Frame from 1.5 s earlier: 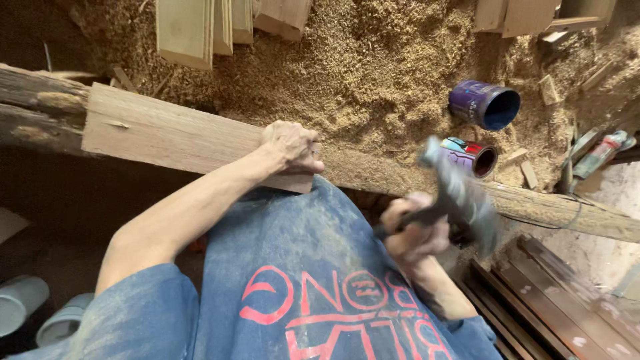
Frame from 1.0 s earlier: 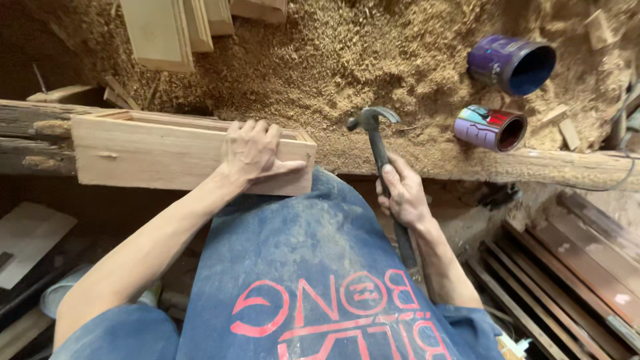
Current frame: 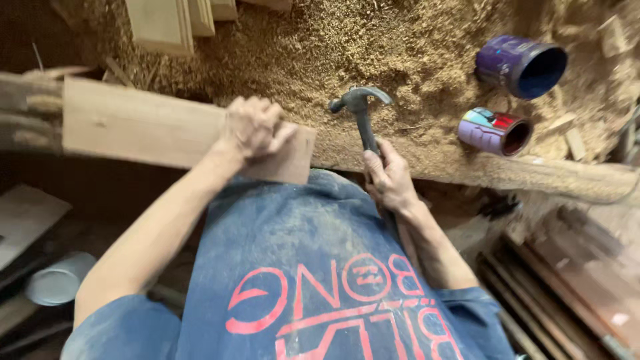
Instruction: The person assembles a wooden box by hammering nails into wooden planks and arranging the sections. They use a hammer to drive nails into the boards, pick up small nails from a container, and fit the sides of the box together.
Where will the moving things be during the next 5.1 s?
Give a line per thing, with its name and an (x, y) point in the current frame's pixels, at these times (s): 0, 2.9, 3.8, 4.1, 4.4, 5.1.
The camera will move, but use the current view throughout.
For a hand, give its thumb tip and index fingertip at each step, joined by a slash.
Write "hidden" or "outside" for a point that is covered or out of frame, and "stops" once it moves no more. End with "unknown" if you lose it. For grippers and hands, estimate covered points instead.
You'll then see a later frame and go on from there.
open wooden box frame: (188, 130) (178, 122) (174, 117) (182, 120) (181, 132) (233, 119)
claw hammer: (372, 152) (503, 143) (425, 140) (342, 144) (374, 128) (398, 134)
left hand: (296, 133)/(275, 122) (261, 88)/(257, 96) (263, 93)/(255, 94) (263, 94)/(255, 95) (293, 118)/(280, 104) (283, 132)/(277, 131)
right hand: (366, 156)/(363, 143) (432, 186)/(415, 192) (401, 192)/(377, 195) (356, 168)/(355, 182) (381, 141)/(388, 146) (473, 109)/(472, 113)

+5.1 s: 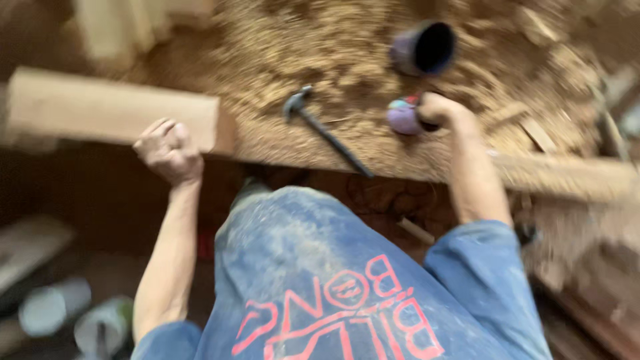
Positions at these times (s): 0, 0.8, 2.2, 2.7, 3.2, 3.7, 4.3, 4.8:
claw hammer: (326, 134) (326, 134) (326, 134) (326, 134) (323, 116) (290, 151) (240, 192) (208, 184)
small metal nail: hidden hidden hidden (253, 183) (196, 164) (124, 141) (114, 145) (105, 150)
left hand: (179, 126)/(175, 127) (163, 95)/(180, 112) (192, 166)/(196, 166) (273, 164)/(272, 158) (203, 134)/(207, 133) (191, 128)/(190, 123) (191, 129)/(191, 126) (190, 131)/(189, 130)
right hand: (427, 106)/(430, 111) (423, 99)/(425, 101) (422, 88)/(420, 83) (280, 170)/(283, 171) (325, 125)/(330, 108) (283, 151)/(289, 132) (238, 193)/(246, 173) (197, 197)/(205, 175)

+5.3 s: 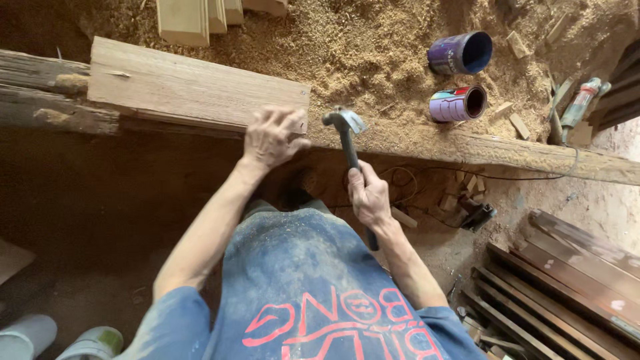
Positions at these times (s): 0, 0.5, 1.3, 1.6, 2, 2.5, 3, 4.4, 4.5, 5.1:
open wooden box frame: (198, 87) (200, 96) (211, 97) (215, 93) (215, 93) (214, 88) (214, 91) (193, 96) (195, 98) (203, 112)
claw hammer: (355, 172) (370, 164) (402, 147) (346, 170) (484, 179) (409, 175) (338, 176) (385, 169) (402, 169) (343, 166)
left hand: (306, 143)/(301, 109) (260, 135)/(289, 91) (270, 126)/(295, 90) (273, 139)/(298, 92) (270, 133)/(300, 91) (269, 131)/(299, 85) (271, 132)/(298, 86) (237, 122)/(268, 87) (242, 118)/(270, 88) (260, 146)/(276, 92)
right hand: (352, 171)/(349, 165) (365, 176)/(359, 163) (401, 158)/(398, 161) (350, 166)/(353, 171) (403, 166)/(393, 173) (368, 169)/(361, 182) (339, 175)/(337, 182) (384, 168)/(368, 174) (400, 173)/(385, 175) (344, 155)/(333, 168)

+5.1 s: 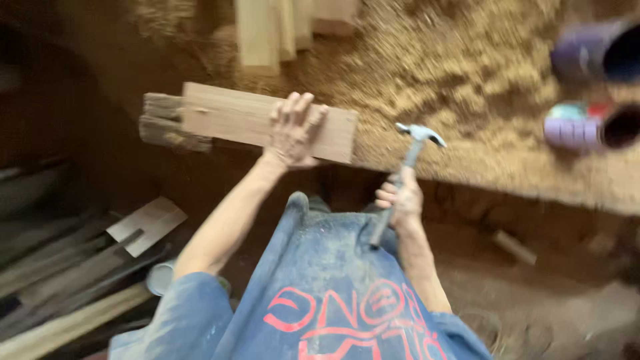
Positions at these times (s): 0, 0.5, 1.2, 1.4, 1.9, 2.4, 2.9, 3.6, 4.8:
open wooden box frame: (268, 123) (275, 92) (272, 76) (270, 79) (292, 112) (288, 135) (285, 131) (284, 129) (284, 150)
claw hammer: (400, 180) (422, 164) (414, 175) (412, 171) (426, 177) (421, 199) (430, 163) (379, 141) (417, 210)
left hand: (314, 155)/(323, 104) (277, 102)/(265, 94) (282, 45)/(273, 55) (275, 67)/(271, 73) (279, 130)/(283, 109) (287, 118)/(290, 117) (308, 104)/(292, 108) (308, 107)/(292, 108) (289, 133)/(296, 120)
right hand: (411, 164)/(396, 178) (424, 154)/(413, 164) (407, 185)/(403, 192) (403, 183)/(402, 189) (419, 172)/(419, 173) (414, 198)/(418, 189) (404, 186)/(407, 166) (381, 157)/(388, 142) (428, 199)/(414, 195)

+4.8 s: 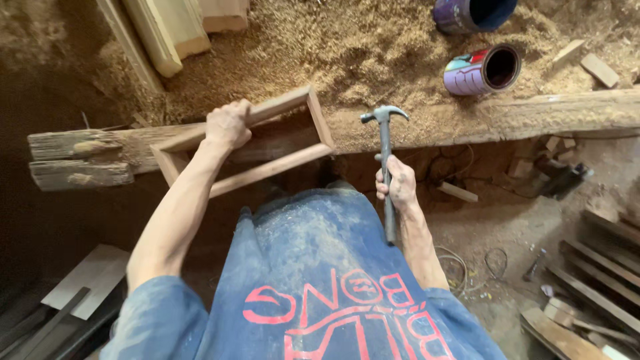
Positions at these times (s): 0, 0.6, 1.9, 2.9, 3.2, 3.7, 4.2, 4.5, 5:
open wooden box frame: (243, 145) (253, 136) (216, 134) (229, 129) (230, 132) (235, 133) (234, 133) (241, 137) (209, 105)
claw hammer: (386, 170) (368, 182) (374, 178) (440, 97) (378, 150) (375, 158) (395, 126) (387, 150) (405, 163)
left hand: (243, 126)/(248, 111) (243, 122)/(246, 109) (255, 113)/(232, 108) (281, 93)/(258, 93) (275, 95)/(259, 96) (277, 96)/(264, 97) (279, 97)/(263, 99) (277, 114)/(247, 120) (157, 75)/(185, 93)
right hand: (393, 156)/(379, 157) (372, 166)/(366, 153) (369, 168)/(368, 164) (412, 141)/(409, 132) (367, 151)/(369, 151) (367, 160)/(371, 168) (381, 143)/(375, 148) (380, 154)/(379, 161) (396, 169)/(396, 177)

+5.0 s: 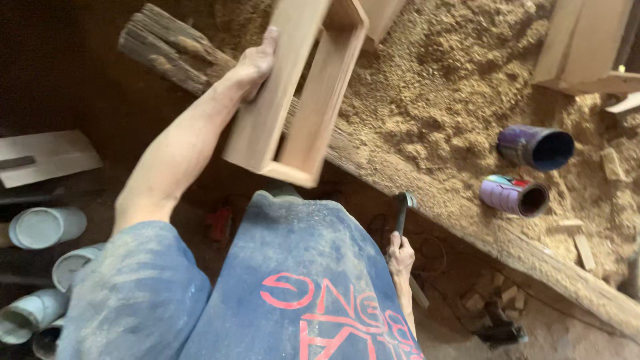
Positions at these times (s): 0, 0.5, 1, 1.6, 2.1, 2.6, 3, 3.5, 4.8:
open wooden box frame: (298, 82) (293, 95) (279, 108) (275, 98) (290, 89) (319, 88) stops
claw hammer: (399, 232) (402, 214) (405, 203) (402, 202) (417, 193) stops
left hand: (274, 30)/(275, 58) (220, 50)/(251, 62) (223, 78)/(239, 81) (265, 89)/(269, 108) (304, 107)/(299, 117) (342, 135)/(334, 137) (318, 153)/(325, 160) (355, 145)/(350, 147) (378, 173)/(371, 169)
right hand: (394, 232)/(389, 238) (397, 212)/(398, 217) (403, 205)/(410, 201) (406, 206)/(412, 205) (517, 205)/(516, 203) (519, 199)/(515, 202) (520, 200)/(518, 204) (518, 199)/(513, 200) (540, 189)/(539, 182)

